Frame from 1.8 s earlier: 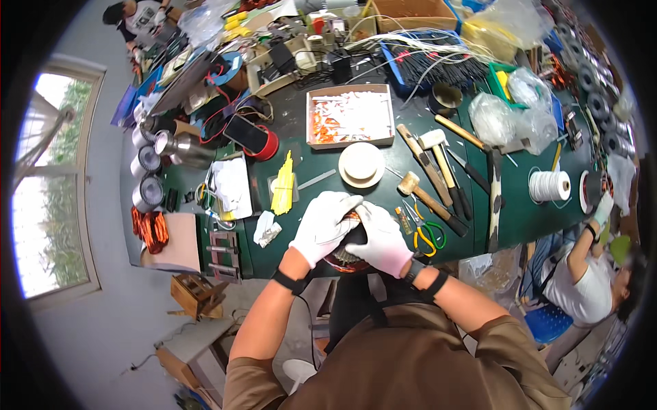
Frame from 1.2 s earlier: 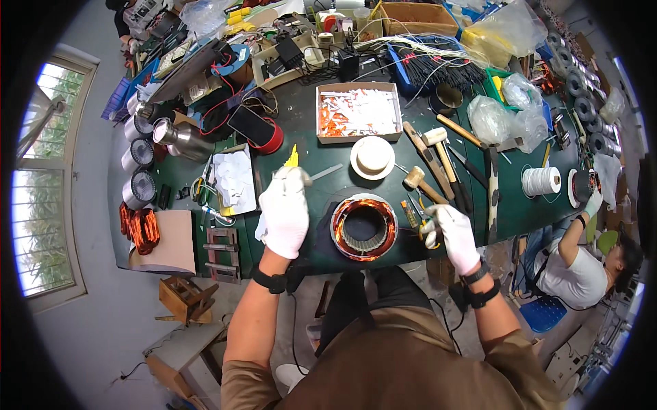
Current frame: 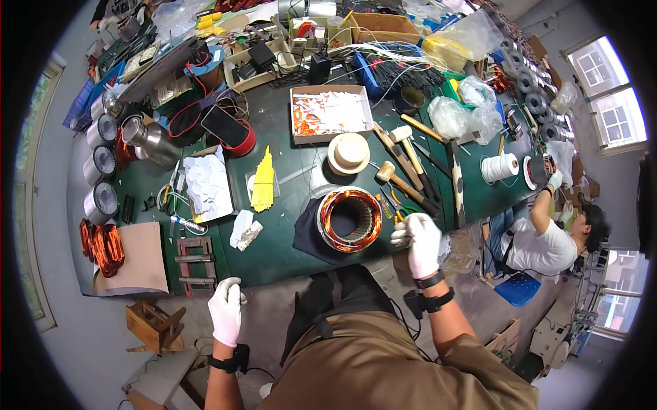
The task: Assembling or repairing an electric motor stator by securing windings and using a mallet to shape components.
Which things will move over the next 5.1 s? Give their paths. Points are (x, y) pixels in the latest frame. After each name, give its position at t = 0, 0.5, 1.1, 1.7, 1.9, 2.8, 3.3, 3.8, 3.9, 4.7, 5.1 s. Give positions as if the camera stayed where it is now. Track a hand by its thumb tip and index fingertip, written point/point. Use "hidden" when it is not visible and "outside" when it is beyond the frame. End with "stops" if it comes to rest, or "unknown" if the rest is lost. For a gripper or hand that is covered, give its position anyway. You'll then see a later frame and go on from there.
motor stator with copper windings: (348, 218) (348, 218) (348, 218) (348, 218) (348, 218) (348, 218) (348, 218) (349, 219) (346, 222) (340, 229) (342, 222)
small pliers with orange-yellow handles: (393, 196) (393, 196) (393, 196) (393, 196) (393, 196) (393, 196) (393, 196) (394, 201) (394, 202) (395, 212) (372, 246)
left hand: (235, 287)/(240, 283) (258, 313)/(260, 312) (326, 332)/(324, 331) (319, 314)/(319, 310) (314, 295)/(315, 291) (259, 270)/(257, 265) (319, 276)/(326, 266) (347, 239)/(344, 234) (347, 242)/(344, 238) (337, 247)/(338, 240) (337, 237)/(338, 227)
right hand: (413, 216)/(407, 219) (462, 225)/(458, 229) (405, 234)/(395, 232) (402, 239)/(394, 235) (394, 237)/(387, 232) (371, 226)/(374, 224) (388, 208)/(391, 205) (392, 176)/(392, 173) (391, 173)/(391, 171) (395, 222)/(394, 221) (371, 254)/(378, 251)

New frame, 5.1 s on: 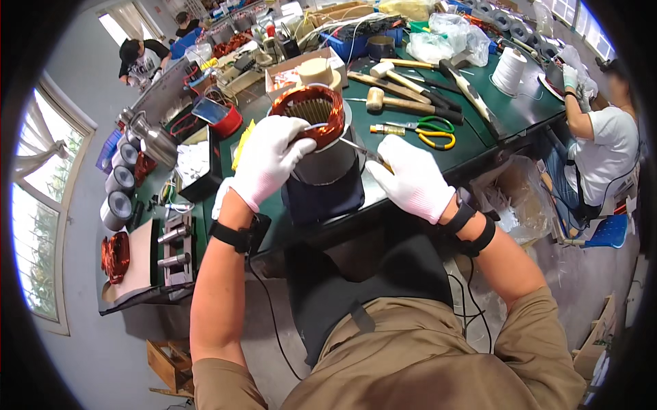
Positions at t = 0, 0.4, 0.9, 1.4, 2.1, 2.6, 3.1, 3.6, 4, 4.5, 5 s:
small pliers with orange-yellow handles: (370, 155) (359, 144) (352, 141) (345, 139) (345, 138) (344, 136) (364, 137) (359, 134) (356, 132) (348, 136) (340, 140)
left hand: (308, 144)/(305, 129) (310, 122)/(311, 125) (315, 121)/(311, 128) (320, 126)/(320, 116) (315, 124)/(320, 110) (326, 120)/(328, 106) (313, 128)/(309, 117) (324, 139)/(312, 123) (315, 143)/(306, 129) (317, 123)/(311, 126) (313, 127)/(317, 116)
right hand: (371, 166)/(383, 162) (381, 158)/(383, 155) (347, 129)/(346, 122) (361, 154)/(365, 151) (363, 153)/(366, 148) (354, 145)/(360, 141) (369, 145)/(380, 140) (346, 125)/(348, 118) (366, 140)/(378, 134) (355, 123)/(362, 121) (352, 151)/(363, 147)

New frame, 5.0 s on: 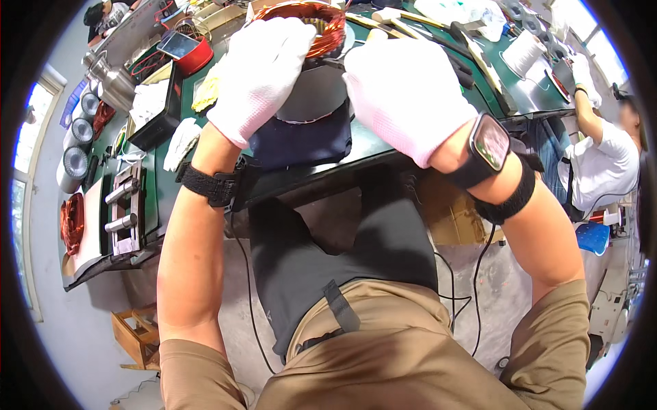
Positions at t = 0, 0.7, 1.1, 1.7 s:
small pliers with orange-yellow handles: (337, 65) (360, 64) (376, 78) (397, 97)
left hand: (303, 44)/(310, 32) (291, 44)/(306, 23) (315, 33)/(314, 27) (290, 48)/(283, 43)
right hand: (354, 77)/(368, 77) (376, 73)/(381, 74) (358, 34)/(364, 30) (404, 104)/(417, 106)

